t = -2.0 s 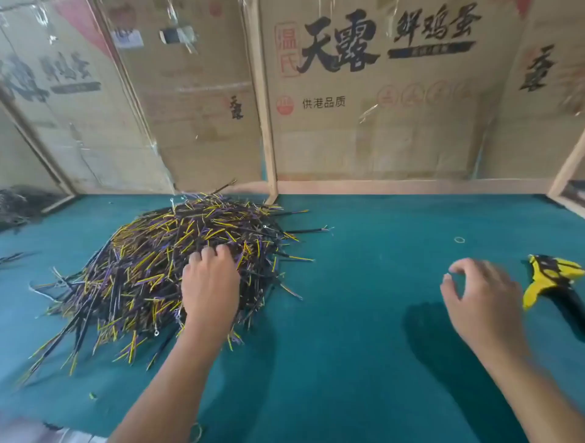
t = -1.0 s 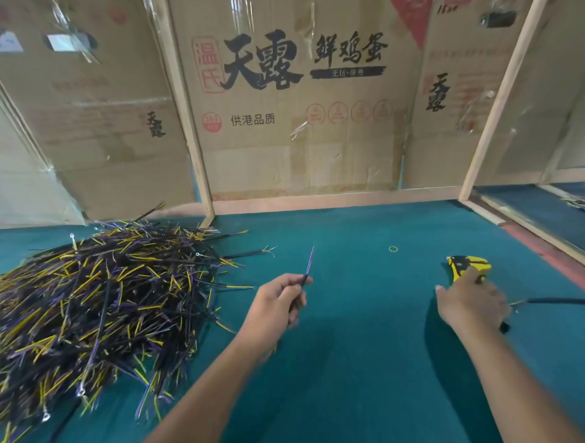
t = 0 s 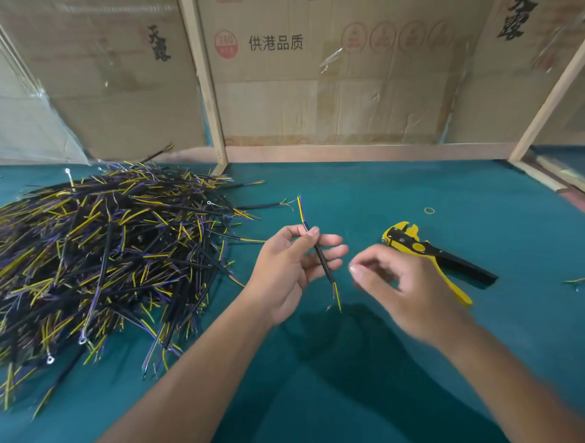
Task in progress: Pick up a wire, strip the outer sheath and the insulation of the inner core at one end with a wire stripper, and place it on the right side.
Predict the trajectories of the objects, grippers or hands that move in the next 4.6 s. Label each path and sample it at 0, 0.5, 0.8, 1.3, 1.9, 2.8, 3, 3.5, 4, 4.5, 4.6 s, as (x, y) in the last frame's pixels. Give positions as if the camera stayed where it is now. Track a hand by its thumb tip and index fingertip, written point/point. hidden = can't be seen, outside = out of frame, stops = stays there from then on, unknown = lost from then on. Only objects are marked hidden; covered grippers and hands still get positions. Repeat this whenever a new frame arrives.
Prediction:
yellow and black wire stripper: (426, 252) (426, 252) (426, 252) (426, 252) (426, 252) (434, 231) (411, 261) (390, 288) stops
short black sheathed wire: (320, 256) (325, 258) (329, 258) (323, 262) (370, 282) (313, 260) (301, 251) (296, 244) stops
left hand: (317, 231)/(310, 233) (322, 234)/(320, 236) (336, 240)/(331, 239) (308, 228)/(306, 221) (368, 279)/(356, 271) (329, 256)/(331, 263) (318, 246)/(324, 254) (318, 242)/(329, 247) (320, 245)/(332, 251) stops
right hand: (355, 269)/(351, 275) (336, 293)/(335, 299) (332, 306)/(332, 301) (335, 304)/(341, 313) (392, 270)/(394, 279) (431, 232)/(417, 241) (401, 284)/(378, 279) (363, 308)/(354, 311) (364, 308)/(361, 318) (365, 307)/(378, 326) (362, 307)/(376, 323)

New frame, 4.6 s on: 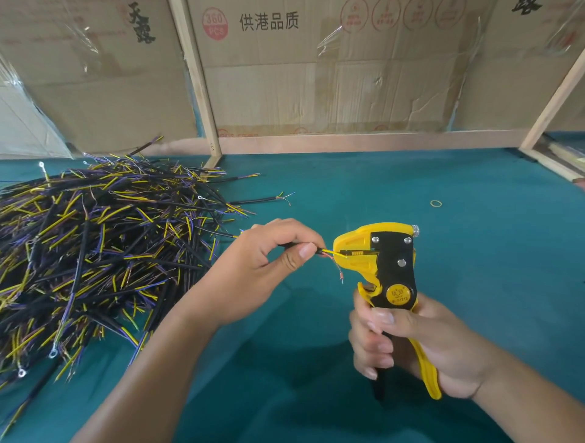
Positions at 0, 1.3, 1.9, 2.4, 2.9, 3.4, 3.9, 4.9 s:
yellow and black wire stripper: (398, 298) (398, 281) (399, 280) (401, 282) (404, 282) (406, 282) (410, 281) (412, 272)
short black sheathed wire: (291, 246) (273, 242) (291, 252) (292, 278) (299, 286) (301, 286) (299, 285) (283, 278)
left hand: (316, 242)/(332, 248) (299, 228)/(300, 241) (311, 233)/(314, 246) (319, 240)/(324, 256) (326, 245)/(331, 264) (324, 245)/(331, 265) (323, 242)/(330, 262) (314, 243)/(316, 263)
right hand: (364, 316)/(379, 331) (368, 297)/(362, 304) (368, 295)/(361, 304) (365, 294)/(367, 309) (367, 294)/(378, 312) (366, 293)/(388, 314) (367, 294)/(396, 316) (382, 297)/(405, 307)

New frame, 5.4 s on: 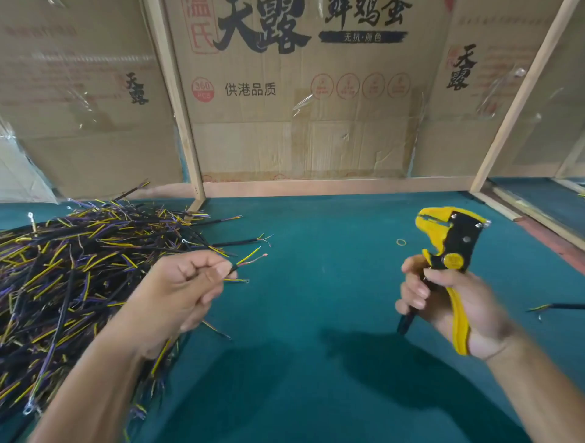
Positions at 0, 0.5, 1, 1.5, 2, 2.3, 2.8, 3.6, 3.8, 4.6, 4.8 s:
yellow and black wire stripper: (451, 267) (379, 293) (379, 323) (368, 300) (363, 299) (369, 290) (370, 289) (372, 291) (374, 288) stops
short black sheathed wire: (203, 297) (342, 316) (461, 264) stops
short black sheathed wire: hidden hidden hidden hidden (276, 272) (302, 278) (314, 281) (306, 282) (306, 304) (304, 318) (296, 310)
left hand: (231, 264)/(237, 280) (357, 275)/(362, 277) (422, 262)/(425, 257) (203, 273)/(213, 264) (265, 262)/(266, 264) (292, 267)/(294, 267) (308, 267)/(304, 268) (288, 259)/(269, 246) (311, 269)/(303, 243) (341, 315)/(340, 311) (330, 309)/(332, 307)
right hand: (412, 281)/(394, 278) (352, 290)/(342, 308) (350, 292)/(337, 305) (353, 296)/(333, 315) (346, 296)/(328, 315) (349, 295)/(335, 302) (354, 280)/(342, 301) (344, 300)/(345, 303) (343, 295)/(345, 298) (348, 295)/(347, 300) (349, 294)/(345, 298)

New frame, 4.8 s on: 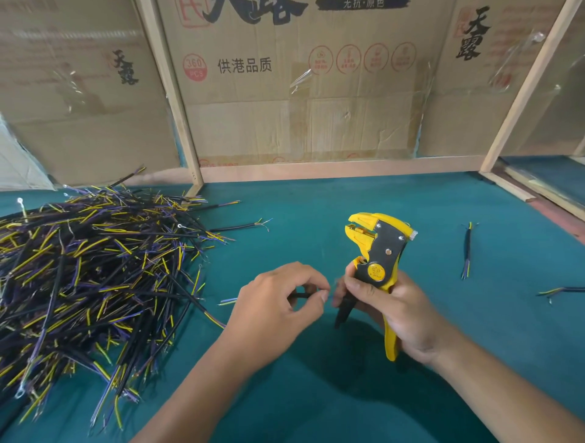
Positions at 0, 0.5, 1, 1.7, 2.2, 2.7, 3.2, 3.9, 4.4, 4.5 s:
yellow and black wire stripper: (376, 275) (376, 286) (368, 298) (367, 299) (368, 299) (370, 298) (374, 293) (399, 267) (377, 282) (378, 285)
short black sheathed wire: (289, 296) (250, 275) (260, 273) (263, 275) (259, 275) (259, 274) (261, 276) (249, 272) (254, 278) (257, 287)
left hand: (324, 294)/(327, 293) (292, 268)/(299, 271) (304, 268)/(307, 269) (300, 274)/(298, 274) (298, 274)/(295, 275) (298, 275)/(296, 274) (300, 278)/(297, 276) (287, 263)/(283, 264) (297, 263)/(297, 246) (293, 259)/(299, 250)
right hand: (345, 279)/(341, 283) (356, 303)/(352, 312) (347, 316)/(345, 329) (337, 315)/(354, 329) (338, 316)/(356, 328) (338, 314)/(364, 329) (338, 309)/(372, 323) (365, 269)/(374, 288) (350, 293)/(350, 306) (353, 293)/(351, 309)

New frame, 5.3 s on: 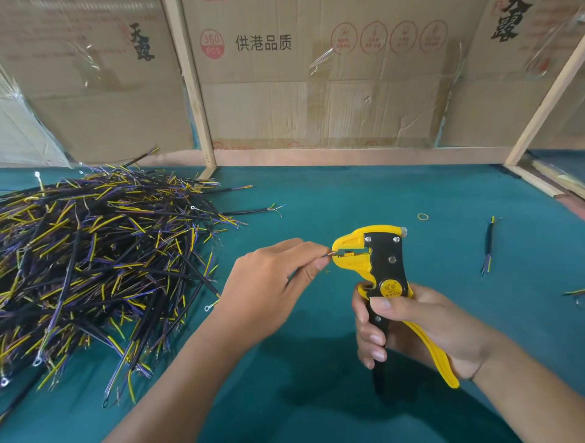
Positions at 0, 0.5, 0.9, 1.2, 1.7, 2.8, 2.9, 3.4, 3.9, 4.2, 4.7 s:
yellow and black wire stripper: (391, 293) (396, 291) (395, 286) (394, 284) (396, 281) (375, 291) (375, 292) (393, 273) (386, 280) (385, 293) (400, 261)
short black sheathed wire: (279, 281) (284, 285) (290, 287) (287, 289) (268, 287) (252, 265) (256, 261) (265, 252) (414, 282) (497, 244) (534, 267)
left hand: (322, 253)/(327, 257) (322, 259)/(329, 263) (319, 260)/(324, 266) (319, 260)/(323, 269) (319, 257)/(324, 269) (292, 261)/(295, 277) (294, 263)/(299, 279) (283, 256)/(297, 258) (377, 232)/(376, 245) (456, 196)/(450, 208) (312, 256)/(316, 259)
right hand: (366, 306)/(361, 321) (365, 307)/(376, 325) (361, 298)/(387, 321) (361, 290)/(387, 317) (374, 291)/(386, 317) (351, 296)/(326, 290) (351, 302)/(325, 292) (373, 275)/(343, 269) (365, 273)/(343, 281) (365, 274)/(342, 282) (387, 257)/(357, 263)

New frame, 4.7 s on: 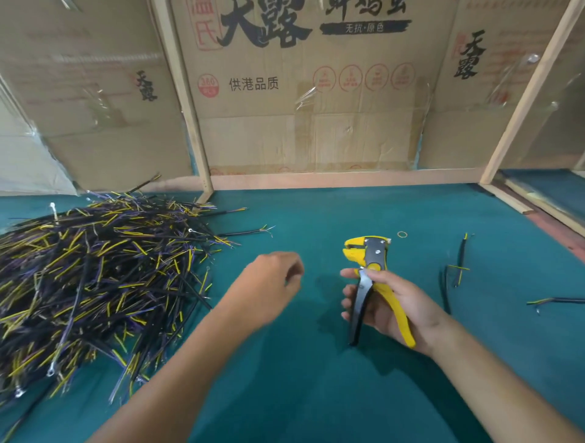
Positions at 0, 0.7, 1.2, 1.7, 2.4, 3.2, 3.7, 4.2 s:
yellow and black wire stripper: (374, 276) (400, 265) (403, 266) (419, 257) (412, 255) (390, 267) (381, 272) (359, 296)
short black sheathed wire: hidden (236, 270) (295, 270) (290, 264) (274, 267) (272, 284) (268, 280) (262, 283)
left hand: (294, 273)/(299, 276) (241, 270)/(254, 270) (270, 284)/(295, 273) (283, 281)/(290, 261) (279, 265)/(280, 276) (282, 260)/(289, 271) (286, 265)/(286, 265) (280, 261)/(279, 277)
right hand: (361, 273)/(337, 279) (393, 258)/(364, 265) (395, 259)/(366, 268) (408, 250)/(382, 248) (399, 254)/(376, 248) (377, 267)/(354, 258) (362, 285)/(350, 283) (339, 313)/(329, 319)

